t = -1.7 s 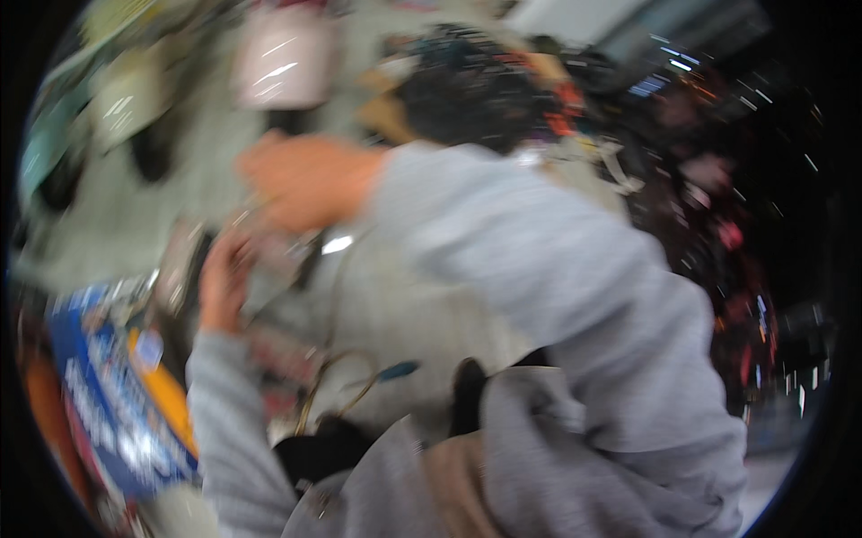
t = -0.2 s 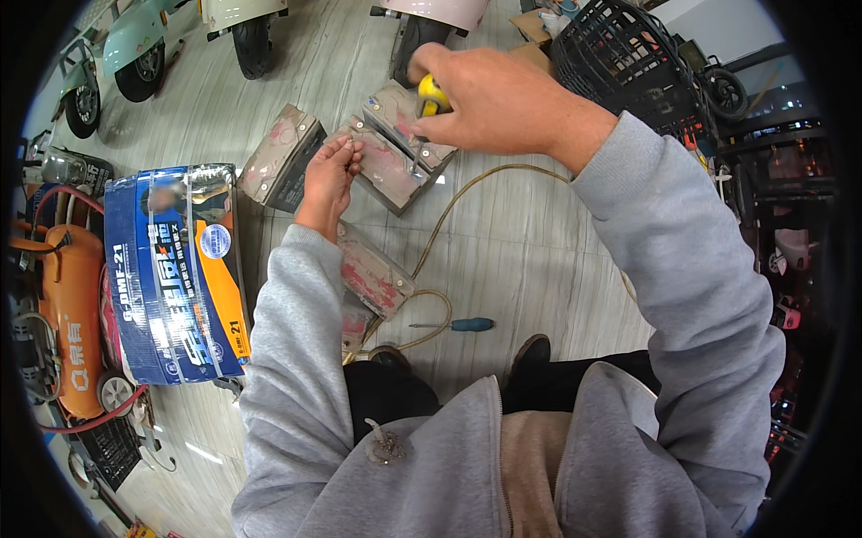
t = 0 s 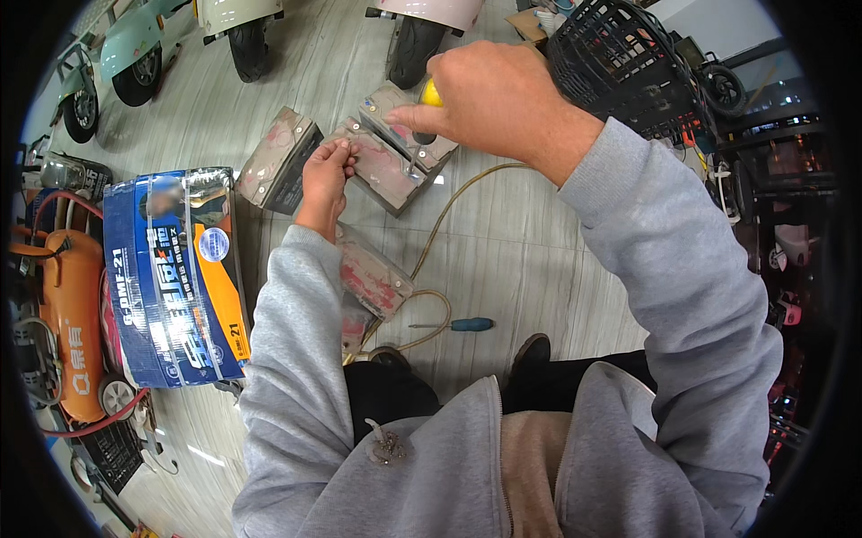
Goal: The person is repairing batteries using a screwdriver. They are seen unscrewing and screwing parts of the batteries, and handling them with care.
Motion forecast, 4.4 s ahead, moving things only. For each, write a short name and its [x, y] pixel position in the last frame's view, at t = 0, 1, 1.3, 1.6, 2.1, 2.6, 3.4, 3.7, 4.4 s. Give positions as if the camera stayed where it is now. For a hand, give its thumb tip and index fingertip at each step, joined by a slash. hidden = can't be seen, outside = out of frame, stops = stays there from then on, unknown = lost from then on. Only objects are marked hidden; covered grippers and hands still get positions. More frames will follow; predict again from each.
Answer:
yellow and black screwdriver: [430, 105] [435, 102] [437, 99] [434, 98] [429, 97] [426, 95] [425, 95] [428, 97] [498, 101]
left hand: [346, 141]/[350, 140] [356, 126]/[349, 127] [357, 126]/[355, 121] [358, 126]/[353, 121] [357, 127]/[350, 122] [358, 127]/[357, 123] [357, 129]/[355, 121] [357, 117]/[365, 113] [369, 135]/[390, 135]
right hand: [421, 124]/[451, 88] [422, 114]/[446, 92] [423, 108]/[446, 90] [420, 109]/[445, 91] [416, 105]/[440, 87] [414, 106]/[437, 87] [411, 107]/[434, 85] [415, 111]/[437, 87] [504, 87]/[531, 73]

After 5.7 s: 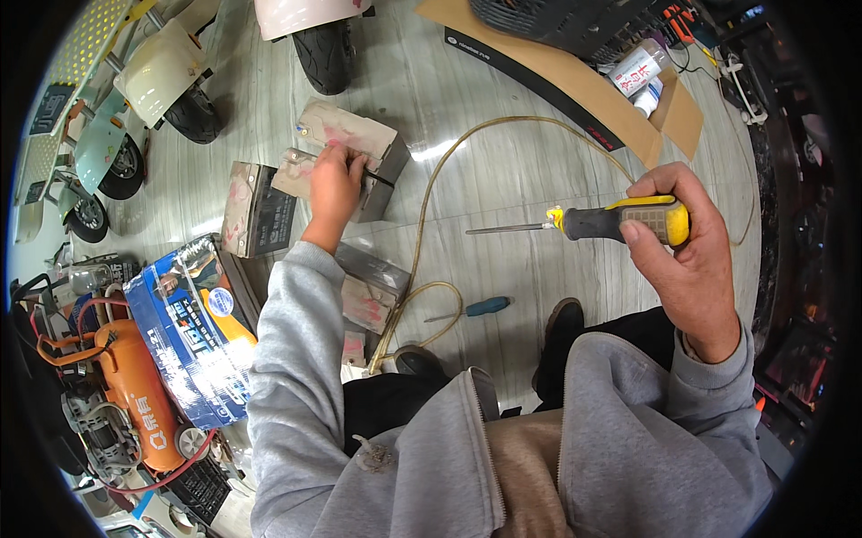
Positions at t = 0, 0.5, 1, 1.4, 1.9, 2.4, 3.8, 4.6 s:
yellow and black screwdriver: [593, 223] [595, 230] [590, 238] [584, 241] [582, 240] [579, 244] [579, 237] [572, 233]
left hand: [362, 157]/[353, 158] [364, 157]/[351, 164] [360, 160]/[355, 155] [358, 159]/[355, 154] [359, 157]/[354, 153] [359, 160]/[356, 153] [287, 135]/[289, 129] [303, 131]/[296, 132]
right hand: [628, 230]/[641, 207] [629, 237]/[641, 214] [623, 244]/[637, 218] [617, 247]/[633, 221] [614, 249]/[627, 218] [613, 255]/[623, 220] [614, 251]/[625, 216] [606, 248]/[615, 214]

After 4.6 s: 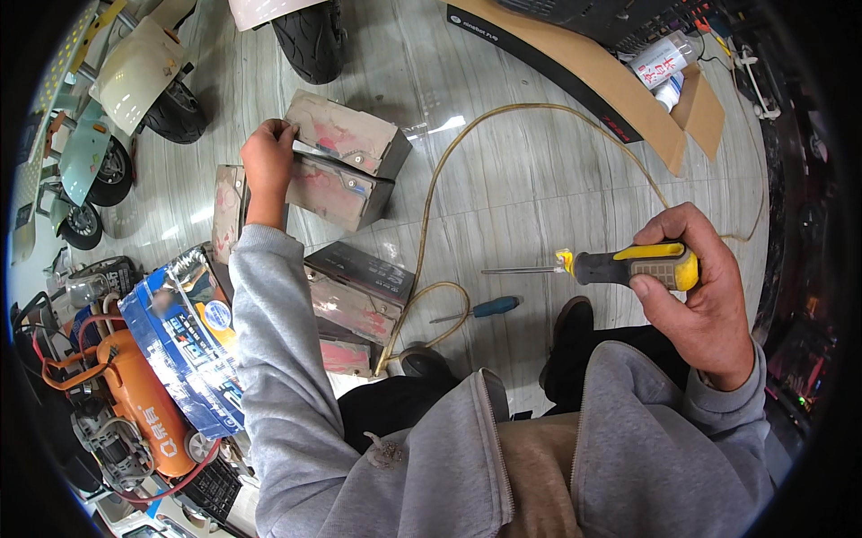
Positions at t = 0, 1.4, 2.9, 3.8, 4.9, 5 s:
yellow and black screwdriver: [602, 268] [605, 273] [586, 292] [377, 304] outside outside
left hand: [292, 126]/[284, 127] [302, 127]/[294, 120] [296, 127]/[294, 121] [414, 351]/[406, 312] outside outside
right hand: [637, 287]/[651, 250] [647, 287]/[657, 251] [624, 305]/[634, 273] [486, 226]/[462, 182] [487, 119]/[484, 115] [478, 132]/[475, 128]

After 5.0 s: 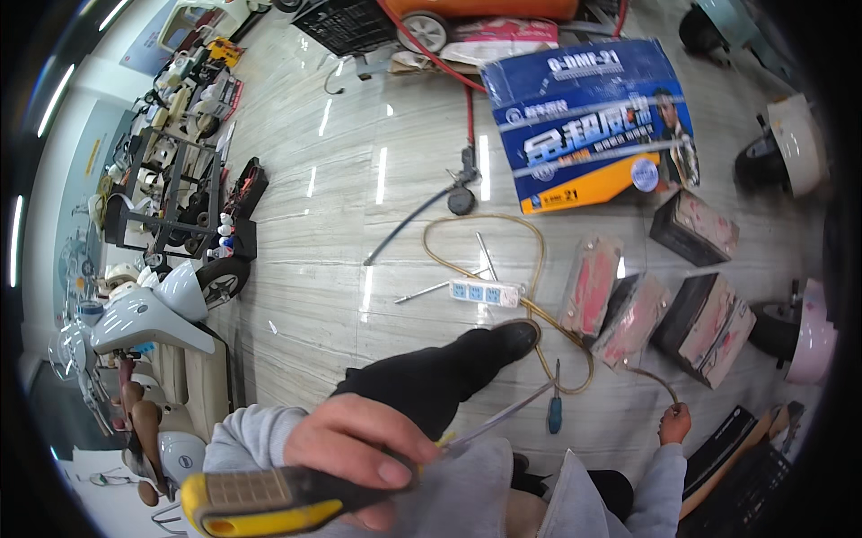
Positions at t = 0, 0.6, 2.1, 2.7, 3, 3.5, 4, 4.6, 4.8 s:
yellow and black screwdriver: [350, 487] [276, 474] [426, 383] [433, 377] stops
left hand: [400, 526]/[385, 470] [311, 512]/[319, 470] [261, 451]/[262, 400] [274, 450]/[275, 392] [275, 447]/[280, 390] [279, 448]/[281, 388] [286, 448]/[289, 388] [288, 446]/[293, 388] [289, 444]/[296, 388]
right hand: [667, 412]/[669, 410] [733, 277]/[733, 276] [728, 246]/[731, 247] [730, 251]/[732, 248] [729, 251]/[733, 250] [732, 256]/[734, 250] [729, 246]/[731, 252] stops

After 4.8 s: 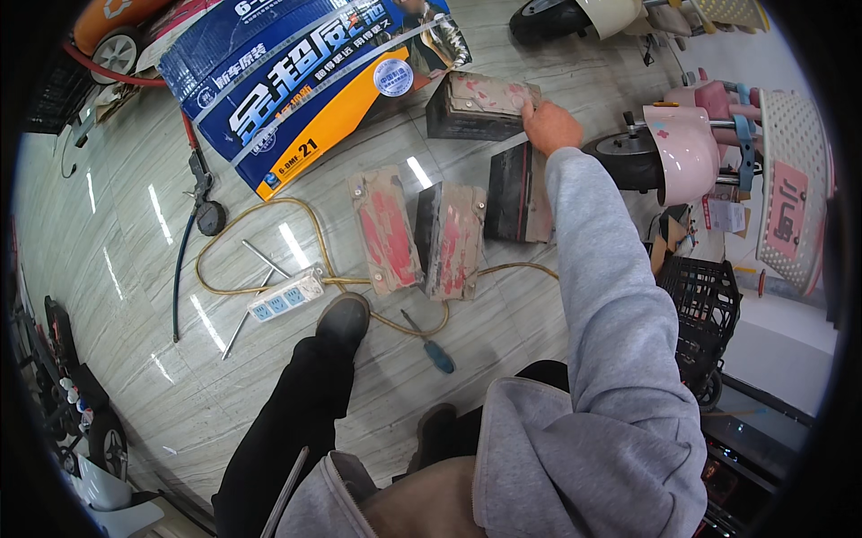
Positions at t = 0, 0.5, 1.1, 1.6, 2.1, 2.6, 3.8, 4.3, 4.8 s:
yellow and black screwdriver: [285, 492] [291, 495] [297, 496] [301, 500] outside [473, 397] [566, 423] [560, 425] [559, 421]
right hand: [532, 106]/[539, 109] [527, 107]/[536, 115] [527, 103]/[535, 111] [531, 107]/[536, 113] [448, 340]/[450, 318] [446, 417]/[438, 369] [542, 414]/[542, 408] [536, 417]/[535, 413] [531, 415]/[532, 409]

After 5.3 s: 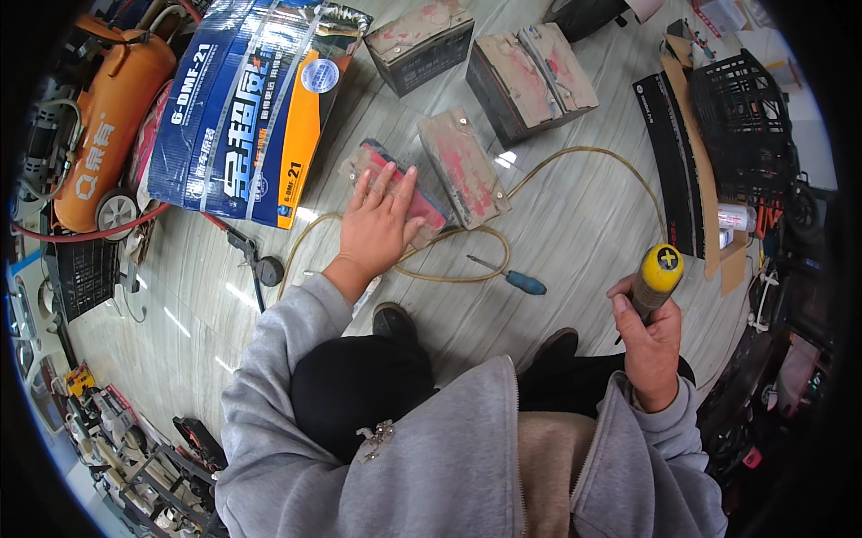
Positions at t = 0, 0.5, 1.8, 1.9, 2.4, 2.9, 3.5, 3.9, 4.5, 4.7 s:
yellow and black screwdriver: [648, 296] [647, 300] [653, 295] [656, 290] [650, 275] [647, 274] [644, 281] [647, 291] stops
dusty battery with red-stained top: [403, 194] [406, 196] [382, 190] [379, 193] [367, 193] stops
left hand: [419, 219]/[411, 170] [408, 209]/[398, 177] [400, 186]/[394, 116] [399, 186]/[378, 115] [365, 274]/[360, 249] [375, 274]/[380, 252] [362, 255]/[383, 219] [335, 230]/[337, 233] [380, 250]/[388, 259] [382, 248]/[390, 256]
right hand: [615, 300]/[613, 293] [618, 302]/[615, 298] [625, 299]/[621, 293] [630, 295]/[625, 289] [628, 279]/[624, 274] [625, 276]/[621, 276] [618, 284]/[614, 281] [622, 293]/[617, 288] stops

